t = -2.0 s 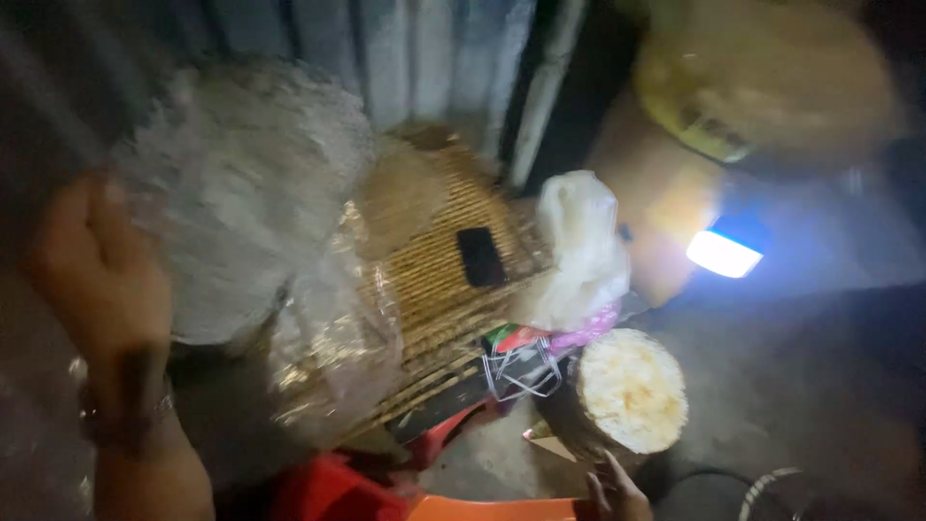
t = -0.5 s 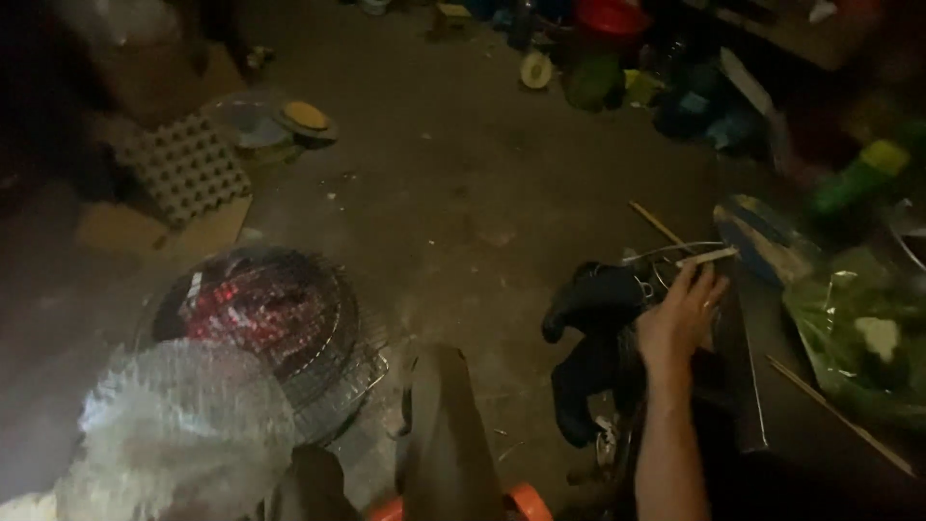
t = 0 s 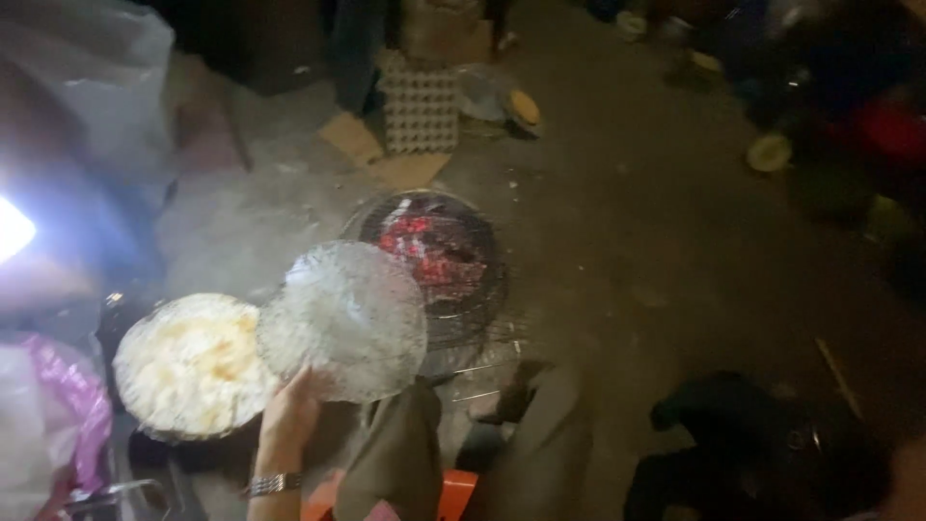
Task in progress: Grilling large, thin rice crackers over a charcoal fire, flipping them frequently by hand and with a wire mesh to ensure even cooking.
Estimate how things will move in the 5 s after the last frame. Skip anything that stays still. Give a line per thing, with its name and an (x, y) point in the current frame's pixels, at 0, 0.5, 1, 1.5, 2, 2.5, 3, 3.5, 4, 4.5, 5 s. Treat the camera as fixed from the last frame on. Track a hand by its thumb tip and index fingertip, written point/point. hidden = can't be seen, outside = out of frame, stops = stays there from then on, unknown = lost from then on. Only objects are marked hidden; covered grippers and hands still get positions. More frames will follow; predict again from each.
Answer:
large translucent sesame rice cracker: (344, 321) (354, 314) (310, 305) (299, 307) (296, 309) (289, 306) (298, 312) (309, 316) stops
blue and yellow hand fan: (840, 442) (628, 366) (455, 304) (468, 301) (472, 308) (483, 293) (491, 290) (496, 285) (524, 273) (530, 269) (584, 259)
left hand: (304, 371)/(313, 364) (318, 365)/(323, 368) (298, 367)/(292, 347) (291, 373)/(279, 345) (292, 376)/(277, 346) (287, 373)/(273, 344) (290, 371)/(278, 343) (297, 373)/(286, 344) (300, 373)/(292, 345) stops

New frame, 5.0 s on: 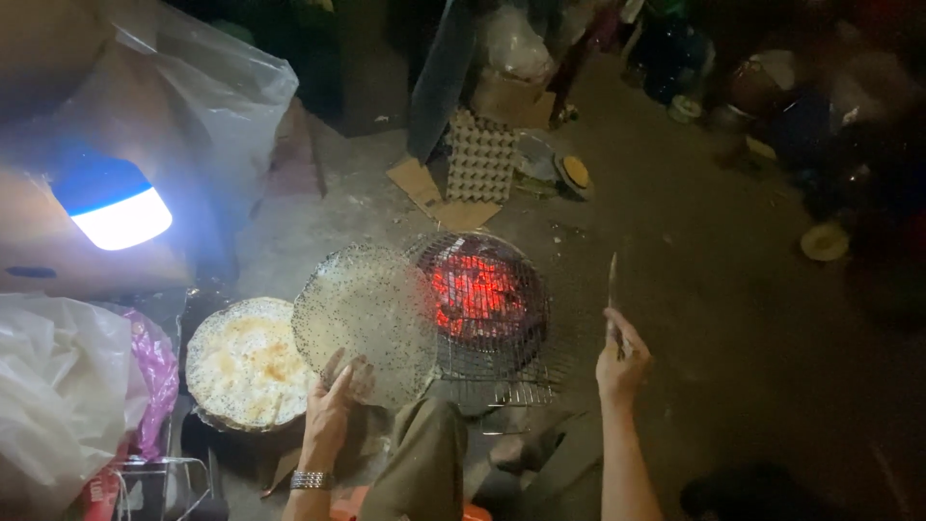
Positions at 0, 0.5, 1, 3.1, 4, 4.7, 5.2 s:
large translucent sesame rice cracker: (365, 324) (367, 326) (369, 328) (377, 328) (367, 341) (472, 318) (472, 320)
left hand: (348, 376)/(343, 352) (348, 376)/(343, 353) (346, 377)/(342, 354) (348, 380)/(342, 353) (332, 379)/(322, 359) (419, 295)/(421, 300) (404, 344)/(403, 328)
right hand: (603, 331)/(604, 315) (600, 340)/(602, 320) (601, 339)/(602, 321) (856, 516)/(890, 506) (516, 430)/(513, 414) (517, 428)/(516, 412) (505, 447)/(501, 437)

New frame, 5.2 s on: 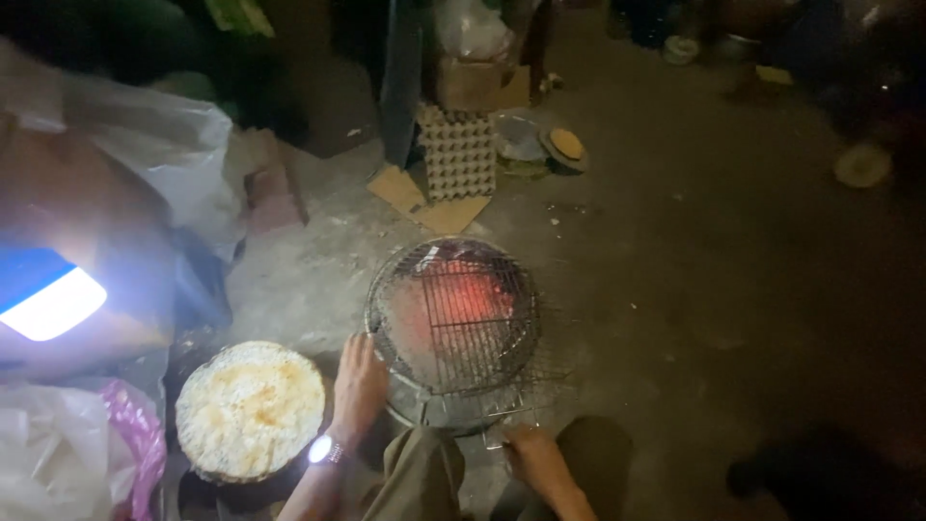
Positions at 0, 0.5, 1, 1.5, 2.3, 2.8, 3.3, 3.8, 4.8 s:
left hand: (385, 366)/(381, 349) (398, 418)/(399, 384) (387, 435)/(386, 403) (389, 414)/(391, 383) (407, 384)/(416, 354) (407, 381)/(415, 352) (405, 383)/(415, 352) (403, 386)/(411, 358) (403, 401)/(411, 366)
right hand: (511, 452)/(506, 442) (516, 442)/(510, 431) (518, 444)/(512, 423) (508, 454)/(510, 451) (510, 462)/(508, 453) (510, 461)/(503, 450) (506, 458)/(508, 454) (509, 458)/(502, 449) (507, 458)/(498, 447)

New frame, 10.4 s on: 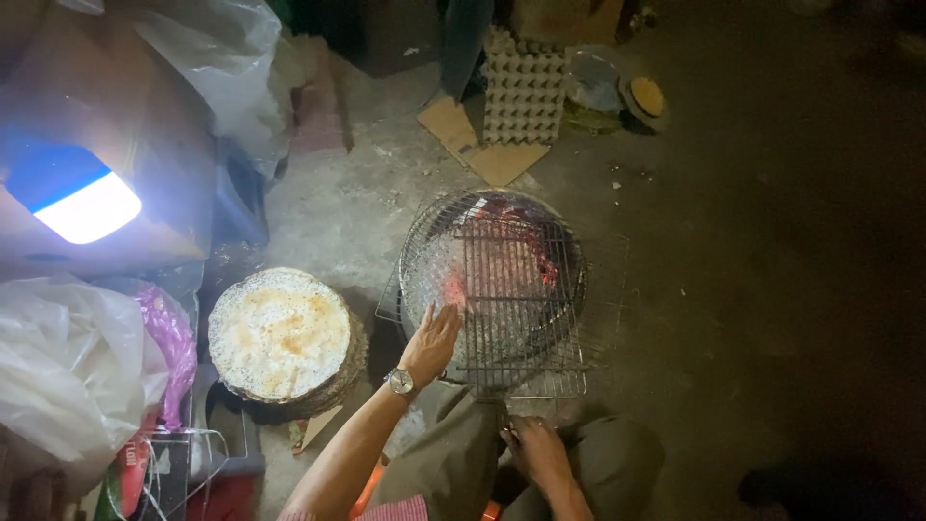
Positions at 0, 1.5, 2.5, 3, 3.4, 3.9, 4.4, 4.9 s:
large translucent sesame rice cracker: (477, 292) (477, 291) (477, 291) (477, 291) (489, 270) (492, 314) (475, 288) (482, 294)
rectangular wire mesh with handle: (518, 307) (518, 306) (519, 304) (519, 299) (531, 274) (551, 217) (521, 281) (514, 299)
left hand: (446, 340)/(457, 315) (445, 340)/(459, 312) (447, 340)/(457, 311) (451, 338)/(460, 309) (468, 310)/(480, 286) (427, 328)/(432, 325) (445, 334)/(456, 340) (447, 367)/(455, 371)
right hand: (506, 435)/(512, 422) (509, 435)/(512, 426) (509, 434)/(515, 428) (520, 427)/(518, 422) (562, 385)/(572, 361) (622, 248)/(630, 214) (526, 401)/(527, 363) (521, 421)/(525, 384)

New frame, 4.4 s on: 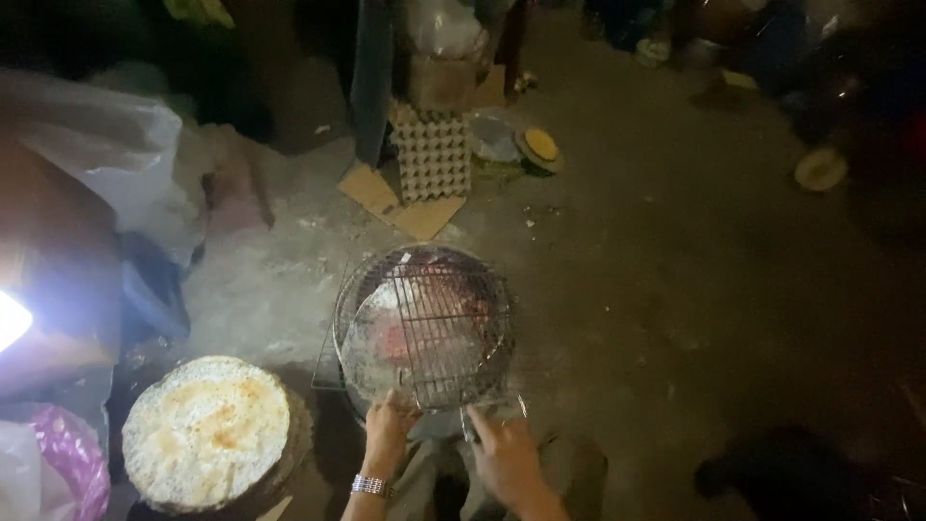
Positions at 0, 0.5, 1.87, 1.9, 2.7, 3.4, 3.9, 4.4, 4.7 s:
rectangular wire mesh with handle: (451, 327) (453, 345) stops
left hand: (389, 394)/(401, 397) (394, 427)/(404, 430) (390, 405)/(399, 374) (390, 406)/(399, 374) (389, 404)/(398, 373) (390, 404)/(399, 374) (387, 402)/(398, 375) (388, 401)/(396, 373) (385, 401)/(392, 368)
right hand: (475, 445)/(470, 407) (480, 468)/(477, 428) (483, 477)/(481, 434) stops

